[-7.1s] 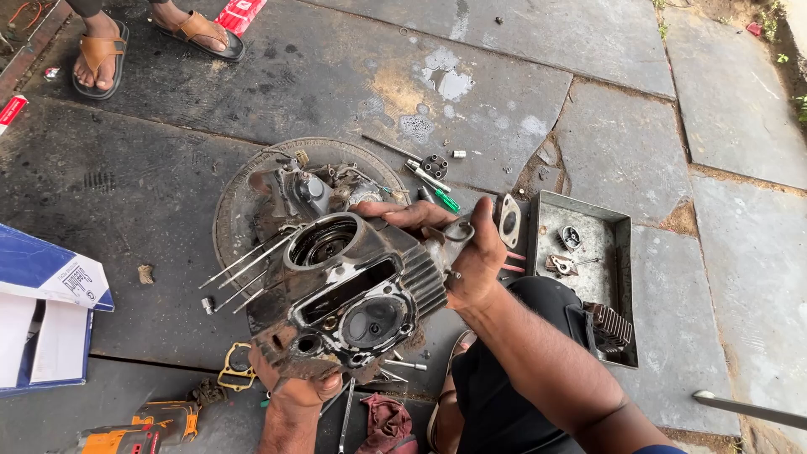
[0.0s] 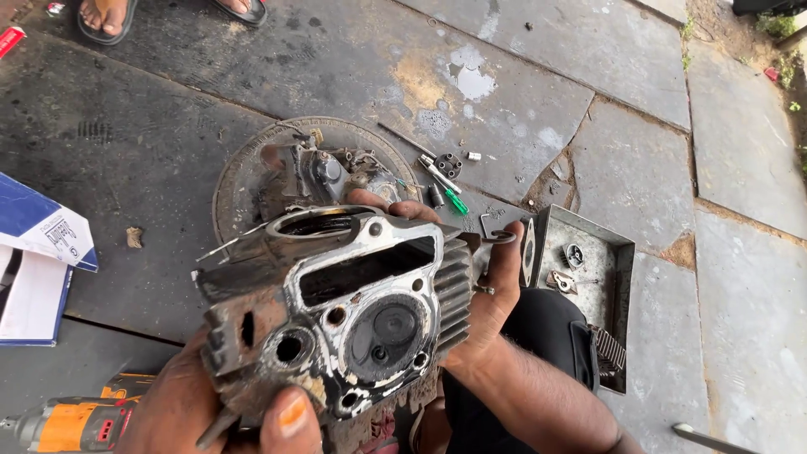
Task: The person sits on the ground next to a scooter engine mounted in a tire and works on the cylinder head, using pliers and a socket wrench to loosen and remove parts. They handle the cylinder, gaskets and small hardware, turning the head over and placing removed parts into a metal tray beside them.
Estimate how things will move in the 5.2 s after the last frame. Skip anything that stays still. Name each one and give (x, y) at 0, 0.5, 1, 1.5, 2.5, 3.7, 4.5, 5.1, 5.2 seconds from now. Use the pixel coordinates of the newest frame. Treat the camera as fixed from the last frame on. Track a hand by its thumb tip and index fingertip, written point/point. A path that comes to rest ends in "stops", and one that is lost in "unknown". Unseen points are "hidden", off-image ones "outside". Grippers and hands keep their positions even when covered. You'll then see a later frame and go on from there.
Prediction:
finned cylinder head with intake pipe: (340, 315) (364, 286) (393, 265) (406, 266) (351, 294) (413, 278) (359, 282) stops
short steel pin: hidden (293, 345) (293, 340) hidden hidden (275, 282) hidden hidden hidden
right hand: (524, 224)/(393, 206) (444, 222)/(395, 231) (437, 241)/(397, 244) (455, 233)/(415, 235) (438, 231)/(396, 245) (464, 205)/(419, 215) (439, 203)/(405, 209) (447, 192)/(379, 213) (448, 193)/(392, 213)

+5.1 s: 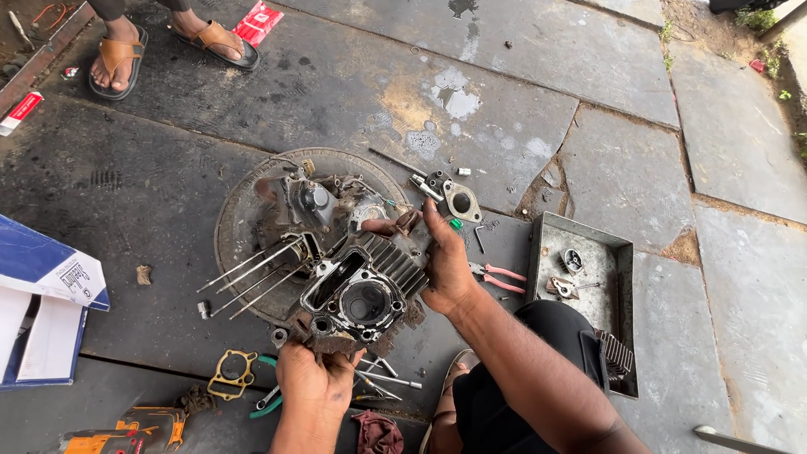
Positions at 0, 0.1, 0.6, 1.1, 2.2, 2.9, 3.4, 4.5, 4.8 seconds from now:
finned cylinder head with intake pipe: (359, 294) (360, 293) (362, 293) (381, 300) (371, 294) (369, 292) (368, 293) (348, 326) (345, 307)
left hand: (306, 327)/(325, 309) (308, 325)/(324, 307) (313, 327)/(321, 307) (321, 350)/(329, 360) (404, 442)/(397, 445) (394, 405)/(381, 413) (328, 355)/(319, 363) (290, 327)/(326, 327) (305, 327)/(303, 329)
right hand: (432, 199)/(369, 224) (433, 199)/(381, 223) (437, 200)/(406, 226) (386, 245)/(376, 269) (387, 257)/(385, 274) (383, 249)/(382, 270) (375, 269)/(385, 267) (341, 332)/(330, 295) (356, 290)/(357, 272)

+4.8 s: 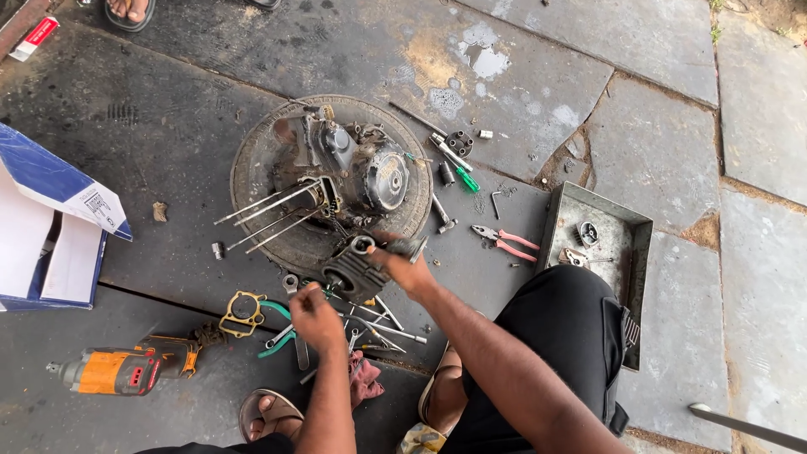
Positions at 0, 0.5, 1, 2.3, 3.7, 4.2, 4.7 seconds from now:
finned cylinder head with intake pipe: (357, 269) (360, 266) (352, 277) (376, 273) (359, 240) (368, 241) (377, 242)
camshaft with bearing: hidden (336, 270) (326, 298) (325, 263) (488, 321) (514, 308) (558, 275)
left hand: (316, 284)/(314, 287) (333, 280)/(326, 276) (336, 295)/(326, 284) (349, 271)/(326, 234) (501, 294)/(495, 291) (519, 289)/(516, 285) (412, 349)/(410, 338)
right hand: (369, 253)/(371, 235) (377, 249)/(377, 233) (359, 262)/(366, 243) (396, 242)/(407, 241) (364, 234)/(369, 244) unknown

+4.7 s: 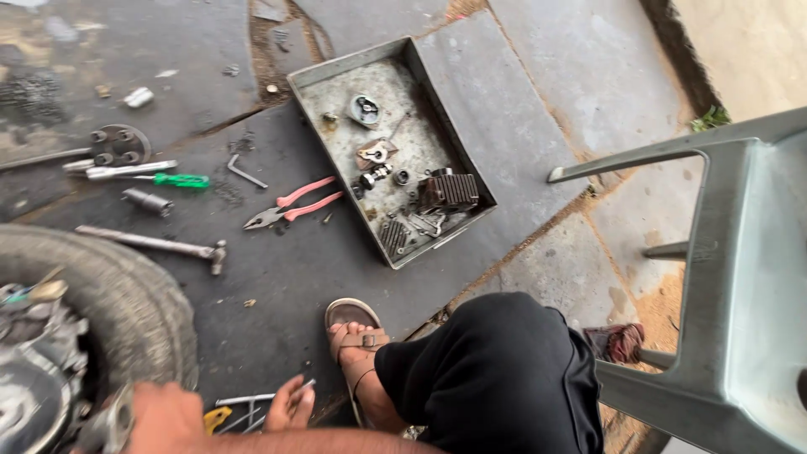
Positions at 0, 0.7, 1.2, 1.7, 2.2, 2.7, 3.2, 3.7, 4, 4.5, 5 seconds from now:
finned cylinder head with intake pipe: (107, 426) outside outside outside outside outside outside outside outside (132, 452) (133, 452)
left hand: (309, 393)/(300, 378) outside outside outside outside outside outside outside/(299, 446) (250, 453)/(232, 440) outside outside
right hand: outside outside/(124, 401) outside/(170, 409) outside outside outside (124, 446)/outside (103, 447)/(103, 451) (107, 452)/(124, 428) (154, 402)/(134, 435) (152, 410)/(139, 431)

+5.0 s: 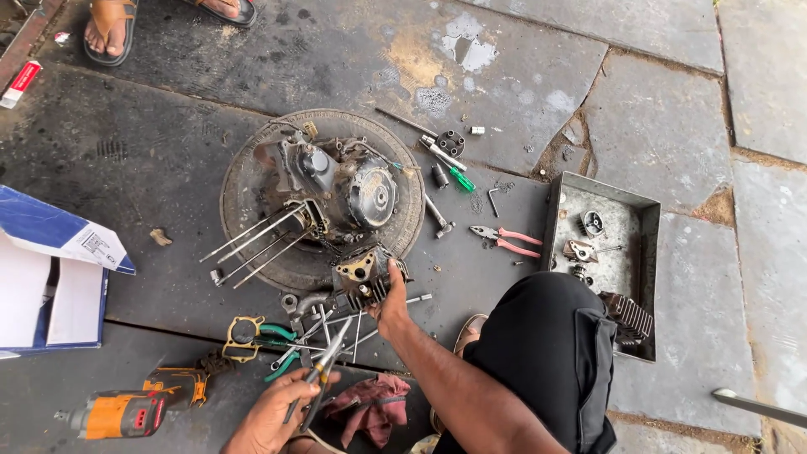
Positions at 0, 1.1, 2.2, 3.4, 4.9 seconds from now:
long-nose pliers with dark and yellow handles: (322, 366) (326, 298) (331, 294) (353, 293) (360, 274)
left hand: (314, 388)/(326, 374) (339, 328)/(313, 304) (339, 322)/(323, 311) (365, 327)/(335, 300) (371, 298)/(344, 286)
right hand: (393, 262)/(369, 272) (391, 268)/(371, 276) (390, 270)/(391, 282) (389, 248)/(390, 246) (383, 251)/(381, 251)

